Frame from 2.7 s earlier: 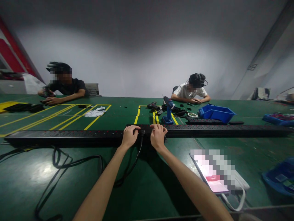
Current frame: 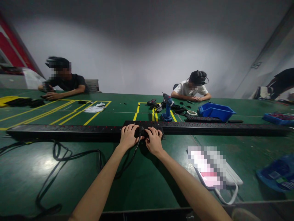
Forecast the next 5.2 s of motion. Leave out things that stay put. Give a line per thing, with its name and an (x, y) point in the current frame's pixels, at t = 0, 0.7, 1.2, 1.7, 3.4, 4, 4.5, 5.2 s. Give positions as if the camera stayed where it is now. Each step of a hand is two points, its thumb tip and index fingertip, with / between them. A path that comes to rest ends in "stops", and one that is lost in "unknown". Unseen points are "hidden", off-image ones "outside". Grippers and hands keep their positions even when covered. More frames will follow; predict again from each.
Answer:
left hand: (142, 135)/(140, 127) (139, 133)/(140, 126) (138, 130)/(140, 126) (138, 130)/(140, 126) (137, 130)/(140, 126) (137, 130)/(139, 126) (138, 136)/(140, 126) (140, 132)/(144, 125)
right hand: (148, 139)/(145, 130) (145, 128)/(143, 136) (140, 128)/(142, 136) (140, 127)/(142, 134) unknown

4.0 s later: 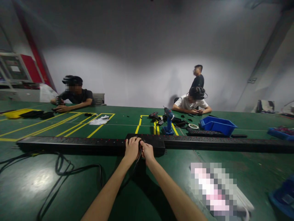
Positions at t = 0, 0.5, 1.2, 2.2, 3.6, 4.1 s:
black power plug with cord: (141, 144) (142, 144) (142, 144) (142, 134) stops
left hand: (138, 143)/(141, 139) (139, 150)/(141, 140) (141, 145)/(145, 139) (145, 137)/(145, 131) stops
right hand: (141, 140)/(142, 147) (144, 143)/(143, 149) (148, 144)/(144, 153) (146, 146)/(141, 156) stops

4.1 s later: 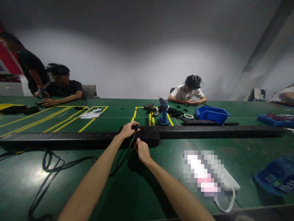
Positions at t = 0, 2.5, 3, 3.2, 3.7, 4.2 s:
left hand: (139, 130)/(139, 125) (142, 118)/(141, 121) (138, 116)/(138, 118) (132, 123)/(135, 122) (133, 128)/(136, 126) (133, 128)/(137, 125)

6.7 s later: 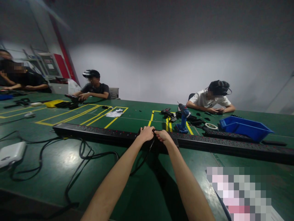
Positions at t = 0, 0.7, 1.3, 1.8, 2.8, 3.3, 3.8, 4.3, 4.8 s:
black power plug with cord: (154, 132) (154, 132) (154, 132) (154, 132) (154, 132) (154, 131) (169, 125) (170, 135) (164, 139)

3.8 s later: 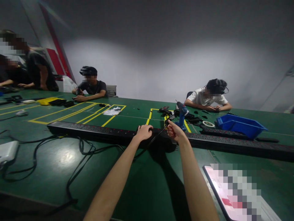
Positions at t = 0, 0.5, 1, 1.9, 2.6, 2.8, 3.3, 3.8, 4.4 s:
black power plug with cord: (167, 123) (168, 133) (163, 137) stops
left hand: (151, 131)/(153, 128) (149, 129)/(153, 128) (150, 130)/(154, 129) (155, 128)/(151, 128) (152, 127)/(147, 127) (149, 127)/(144, 127) stops
right hand: (168, 120)/(170, 127) (166, 131)/(170, 134) (160, 140)/(168, 142) (188, 133)/(189, 132) (185, 134)/(182, 131) (183, 134)/(180, 131) (181, 133)/(179, 131) stops

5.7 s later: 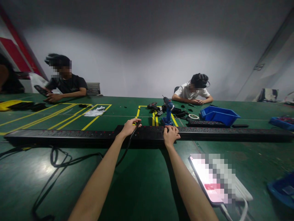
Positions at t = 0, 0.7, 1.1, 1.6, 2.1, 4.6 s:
left hand: (141, 125)/(141, 121) (141, 126)/(140, 122) (141, 127)/(141, 123) (141, 127)/(141, 123) (141, 127)/(141, 123) (144, 116)/(142, 119)

